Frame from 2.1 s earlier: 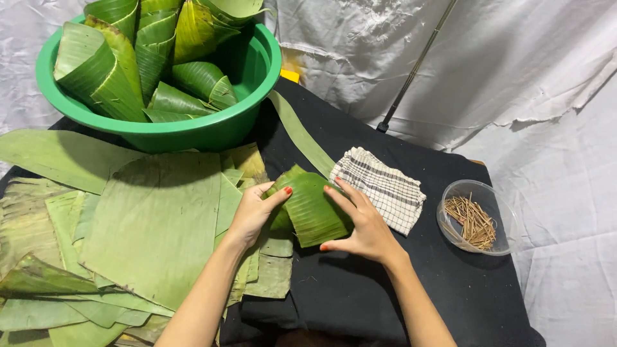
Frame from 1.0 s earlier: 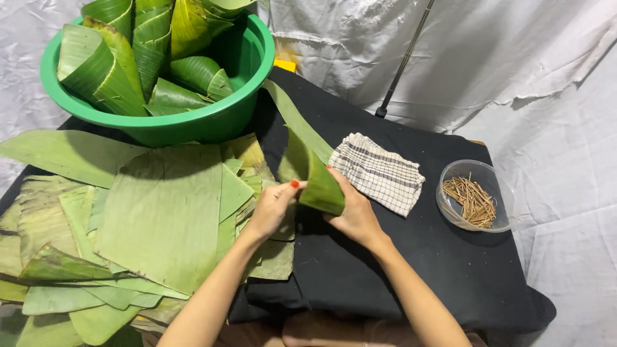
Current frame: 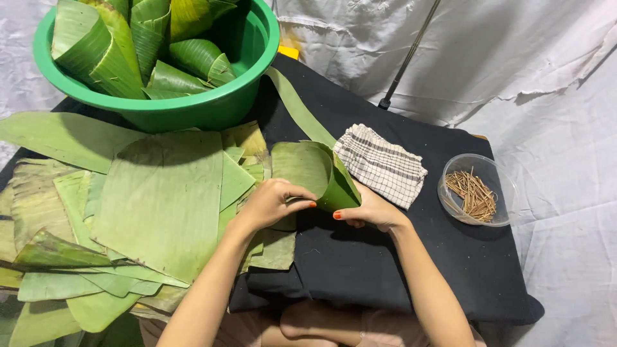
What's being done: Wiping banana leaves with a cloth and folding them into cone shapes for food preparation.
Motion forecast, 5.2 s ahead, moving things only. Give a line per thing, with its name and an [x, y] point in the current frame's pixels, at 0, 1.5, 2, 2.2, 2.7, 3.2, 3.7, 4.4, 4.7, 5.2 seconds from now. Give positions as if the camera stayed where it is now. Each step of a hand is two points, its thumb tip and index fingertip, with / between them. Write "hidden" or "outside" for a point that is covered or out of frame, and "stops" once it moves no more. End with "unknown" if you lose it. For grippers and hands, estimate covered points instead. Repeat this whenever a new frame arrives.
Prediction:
left hand: [307, 203]/[313, 201] [310, 190]/[304, 189] [307, 188]/[303, 192] [306, 186]/[307, 191] [308, 186]/[310, 187] [306, 184]/[309, 180] [306, 184]/[312, 182] [307, 189]/[311, 185] [308, 184]/[312, 179] [306, 182]/[309, 178]
right hand: [335, 216]/[330, 186] [325, 205]/[331, 175] [326, 209]/[329, 168] [332, 202]/[335, 165] [346, 200]/[348, 179] [339, 210]/[340, 178] [345, 197]/[348, 179] [343, 199]/[347, 181] [340, 199]/[343, 174] [364, 194]/[362, 178]

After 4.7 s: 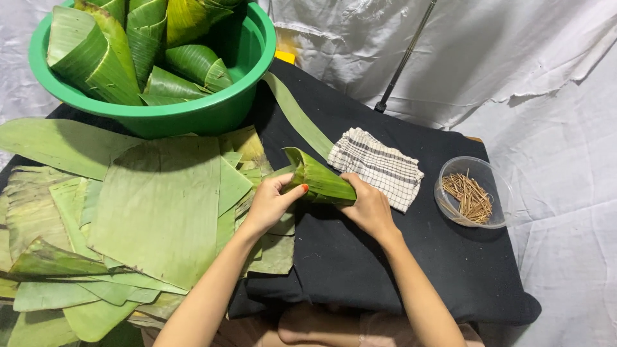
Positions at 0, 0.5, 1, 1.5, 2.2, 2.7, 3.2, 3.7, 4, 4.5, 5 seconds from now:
green banana leaf piece for a cone: [319, 180] [327, 185] [381, 209] [414, 224] [417, 220] [410, 224] [405, 225] [427, 207] [436, 184] stops
left hand: [307, 189]/[311, 184] [305, 187]/[308, 183] [353, 202]/[356, 195] [390, 223]/[394, 218] [406, 231]/[405, 227] [397, 228]/[397, 219] [406, 226]/[394, 225] [421, 206]/[415, 194] [437, 186]/[426, 178] [428, 186]/[417, 180] [432, 185]/[419, 179]
right hand: [339, 204]/[341, 179] [363, 199]/[360, 182] [414, 226]/[418, 201] [446, 242]/[450, 232] [445, 242]/[454, 231] [444, 249]/[441, 245] [444, 251]/[440, 247] [495, 225]/[486, 220] [498, 195]/[493, 190] [473, 203]/[471, 201] [480, 202]/[474, 202]

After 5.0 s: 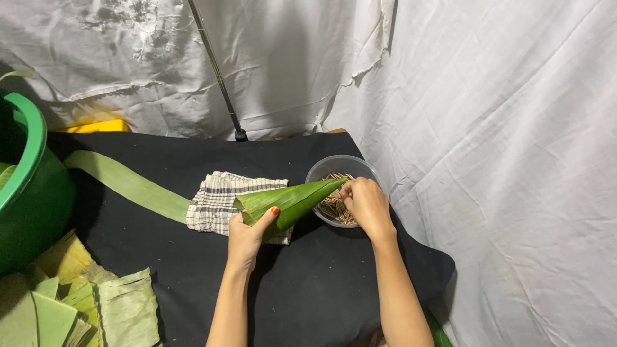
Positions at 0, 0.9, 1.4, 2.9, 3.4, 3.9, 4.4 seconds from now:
right hand: [348, 199]/[344, 199] [334, 193]/[332, 195] [338, 193]/[339, 195] [344, 190]/[339, 189] [339, 193]/[339, 191] [338, 192]/[344, 196] [345, 186]/[340, 188]

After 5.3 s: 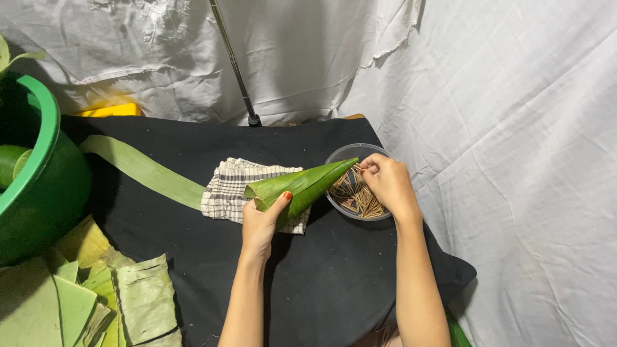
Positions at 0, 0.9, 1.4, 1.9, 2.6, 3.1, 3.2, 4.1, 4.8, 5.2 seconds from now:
green banana leaf piece for a cone: [296, 188] [296, 188] [296, 187] [296, 188] [296, 187] [298, 186] [297, 187] [204, 206] [193, 245] [194, 245]
thin wooden toothpick: hidden hidden hidden hidden hidden hidden hidden [287, 179] [214, 246] [215, 245]
left hand: [292, 195]/[284, 192] [293, 195]/[284, 191] [293, 195]/[285, 189] [293, 193]/[285, 189] [295, 194]/[286, 191] [294, 195]/[285, 190] [295, 195]/[286, 190] [199, 217]/[196, 207] [205, 253]/[203, 241] [204, 251]/[203, 243]
right hand: [366, 174]/[361, 170] [375, 179]/[366, 164] [365, 169]/[369, 147] [363, 179]/[354, 175] [356, 193]/[361, 188] [363, 178]/[362, 180] [364, 178]/[363, 181] [297, 173]/[304, 166] [215, 244]/[220, 241] [218, 241]/[222, 238]

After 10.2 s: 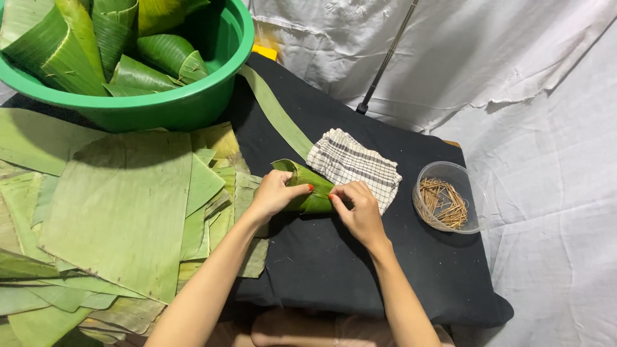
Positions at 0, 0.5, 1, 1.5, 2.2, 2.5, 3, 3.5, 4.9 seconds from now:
green banana leaf piece for a cone: [309, 189] [321, 169] [310, 174] [309, 163] [310, 165] [303, 158] [303, 157] [308, 176] [305, 164]
left hand: [310, 190]/[305, 190] [283, 157]/[283, 145] [314, 184]/[276, 140] [303, 166]/[273, 143] [300, 175]/[295, 156] [292, 169]/[291, 156] [285, 162]/[279, 138] [241, 144]/[251, 134] [307, 184]/[292, 151]
right hand: [331, 195]/[331, 195] [332, 198]/[345, 164] [335, 196]/[331, 176] [352, 186]/[348, 174] [373, 176]/[354, 169] [365, 182]/[359, 167] [348, 191]/[348, 179] [370, 175]/[360, 181] [349, 189]/[338, 202]

